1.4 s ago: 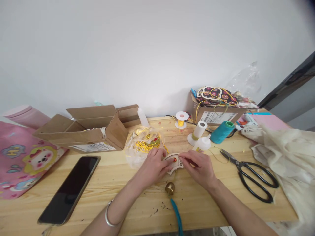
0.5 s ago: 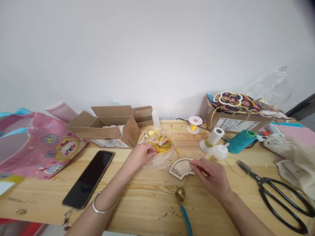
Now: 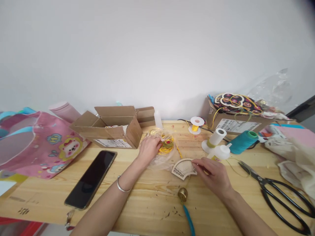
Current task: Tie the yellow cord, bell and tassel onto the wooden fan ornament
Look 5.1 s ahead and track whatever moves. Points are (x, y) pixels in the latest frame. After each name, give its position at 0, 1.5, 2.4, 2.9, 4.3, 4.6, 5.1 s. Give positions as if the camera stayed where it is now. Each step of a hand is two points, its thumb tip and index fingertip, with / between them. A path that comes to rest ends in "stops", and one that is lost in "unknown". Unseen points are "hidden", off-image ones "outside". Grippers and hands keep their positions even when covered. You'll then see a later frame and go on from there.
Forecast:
white glue bottle with yellow label: (219, 153) (219, 153) (210, 155) (209, 158) (206, 154) (206, 154) (225, 149)
left hand: (160, 143)/(160, 144) (156, 149)/(156, 152) (152, 152)/(154, 152) (153, 149)/(152, 153) (155, 144)/(154, 142) (174, 155)/(172, 153) (184, 166)/(189, 166)
right hand: (195, 164)/(191, 164) (225, 153)/(227, 144) (206, 159)/(205, 150) (204, 159)/(204, 152) (203, 160)/(204, 148) (208, 161)/(210, 149) (234, 137)/(214, 142)

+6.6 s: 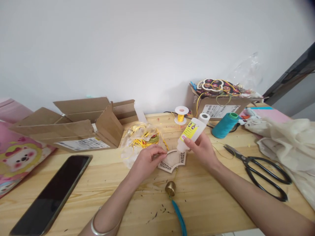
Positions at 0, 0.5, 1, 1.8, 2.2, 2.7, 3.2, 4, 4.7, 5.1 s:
white glue bottle with yellow label: (191, 134) (185, 138) (188, 134) (185, 134) (186, 133) (186, 133) (186, 133) (184, 135) stops
wooden fan ornament with bell and tassel: (172, 160) (171, 162) (173, 160) (177, 156) (177, 156) (177, 156) (177, 156) stops
left hand: (166, 155)/(168, 156) (165, 158)/(168, 159) (163, 168)/(164, 171) (168, 161)/(171, 164) stops
right hand: (184, 137)/(186, 134) (173, 153)/(179, 140) (177, 144)/(183, 132) (174, 147)/(181, 136) (174, 145)/(182, 135) (175, 144)/(181, 132) (175, 144)/(181, 133) (172, 149)/(179, 138) stops

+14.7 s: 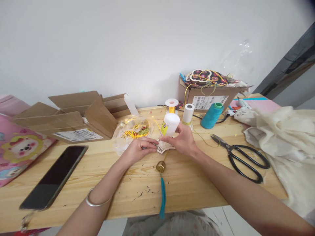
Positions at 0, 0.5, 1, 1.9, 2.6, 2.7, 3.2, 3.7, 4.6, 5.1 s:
white glue bottle with yellow label: (170, 125) (171, 123) (178, 120) (179, 120) (180, 120) (180, 120) (182, 118) (192, 115) stops
left hand: (157, 150)/(158, 149) (157, 150)/(159, 149) (161, 144)/(165, 143) (160, 151)/(164, 146) (160, 153)/(165, 146) (159, 153)/(165, 146) (159, 153)/(164, 138) (151, 150)/(153, 139) (123, 138)/(126, 137) (124, 140)/(125, 141)
right hand: (159, 138)/(165, 130) (160, 136)/(166, 128) (165, 130)/(170, 123) (165, 130)/(171, 124) (166, 130)/(171, 123) (166, 130)/(171, 123) (167, 129)/(173, 122) (176, 122)/(183, 115) stops

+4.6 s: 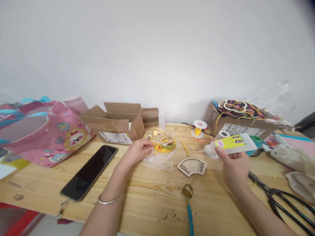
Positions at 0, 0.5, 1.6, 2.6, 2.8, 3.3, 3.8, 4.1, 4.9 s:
white glue bottle with yellow label: (232, 144) (233, 144) (213, 149) (215, 149) (218, 148) (227, 144) (212, 145) stops
left hand: (153, 147)/(154, 147) (153, 150)/(153, 150) (152, 148)/(152, 150) (154, 148)/(153, 150) (155, 148)/(153, 150) (154, 145)/(153, 145) (171, 145)/(171, 145) (196, 157)/(194, 161) (193, 161)/(195, 163)
right hand: (215, 145)/(221, 141) (215, 146)/(222, 141) (197, 156)/(202, 152) (198, 156)/(203, 151) (200, 155)/(205, 149) (207, 150)/(213, 144) (200, 153)/(205, 147) stops

